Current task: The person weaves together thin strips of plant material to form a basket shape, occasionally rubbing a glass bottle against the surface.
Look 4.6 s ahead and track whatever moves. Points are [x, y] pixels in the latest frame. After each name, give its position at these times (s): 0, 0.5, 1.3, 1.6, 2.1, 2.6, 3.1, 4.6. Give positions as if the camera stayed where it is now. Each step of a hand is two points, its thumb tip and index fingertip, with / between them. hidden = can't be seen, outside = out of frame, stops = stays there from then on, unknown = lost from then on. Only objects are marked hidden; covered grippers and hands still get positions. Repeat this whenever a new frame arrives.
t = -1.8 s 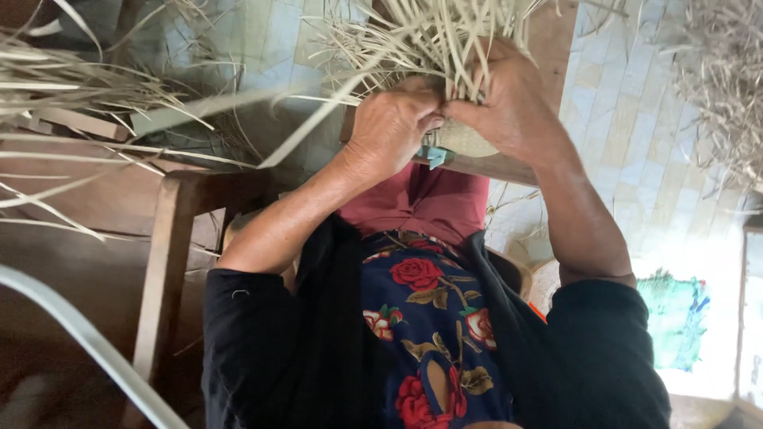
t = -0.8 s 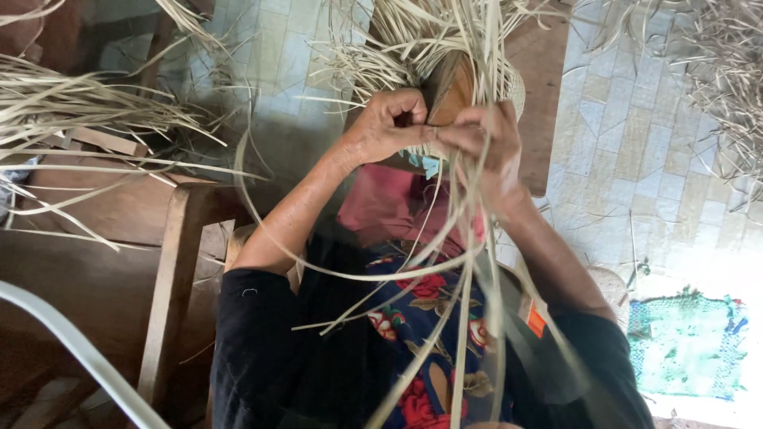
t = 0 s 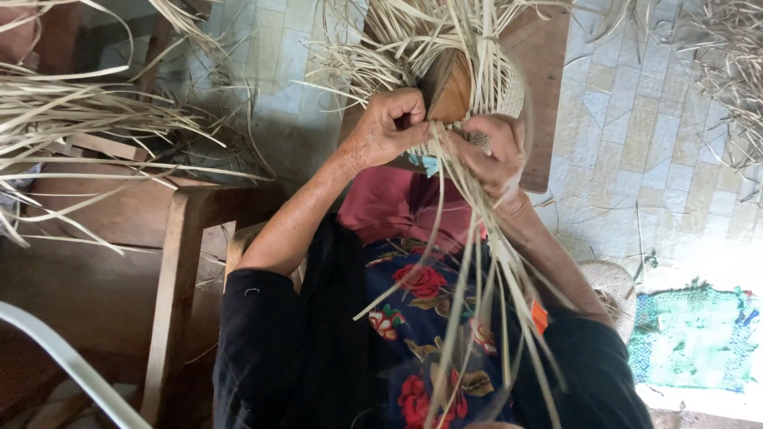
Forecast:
partly woven straw basket on a wooden mold: [459, 87] [457, 88] [453, 91] [452, 89] [451, 94] [447, 94] [440, 93] [449, 85]
left hand: [439, 129]/[414, 127] [442, 133]/[410, 129] [442, 128]/[409, 129] [440, 125]/[406, 128] [450, 132]/[411, 114] [451, 131]/[440, 50] [445, 130]/[431, 47] [363, 60]/[395, 56]
right hand: [462, 170]/[446, 135] [445, 130]/[448, 116] [450, 132]/[452, 121] [457, 146]/[459, 132] [463, 132]/[498, 98] [465, 130]/[477, 109] [460, 119]/[455, 58] [489, 119]/[499, 68]

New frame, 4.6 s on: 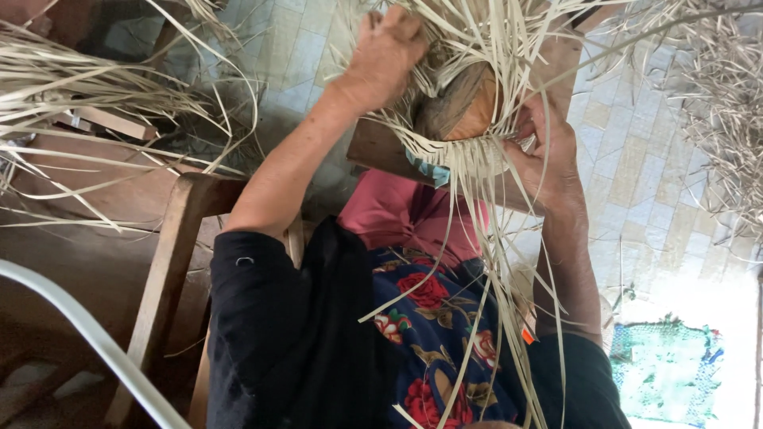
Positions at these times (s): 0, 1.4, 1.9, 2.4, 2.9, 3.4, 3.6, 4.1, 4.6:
partly woven straw basket on a wooden mold: [463, 104] [465, 114] [466, 113] [466, 107] [459, 109] [460, 111] [458, 118] [450, 121] [454, 123]
left hand: [382, 69]/[413, 69] [380, 75]/[377, 76] [384, 112]/[348, 117] outside/[372, 2] [391, 68]/[397, 43] [357, 61]/[379, 83] outside [427, 169]/[427, 124] [434, 158]/[431, 132]
right hand: [497, 140]/[513, 93] [489, 145]/[510, 106] [490, 143]/[509, 106] [493, 141]/[513, 102] [488, 144]/[506, 105] [485, 146]/[502, 109] [478, 151]/[501, 108] [474, 152]/[502, 110] [480, 170]/[516, 142]

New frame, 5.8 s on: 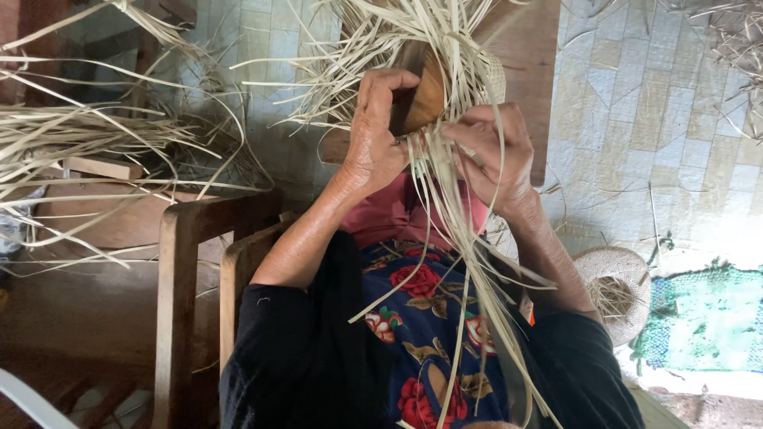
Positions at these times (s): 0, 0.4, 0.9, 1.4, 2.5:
left hand: [440, 127]/[413, 82] [443, 133]/[415, 69] [439, 140]/[419, 60] [439, 134]/[418, 52] [424, 130]/[409, 80]
right hand: [443, 137]/[445, 125] [442, 120]/[451, 120] [454, 133]/[469, 84] [448, 126]/[457, 105] [451, 125]/[453, 89]

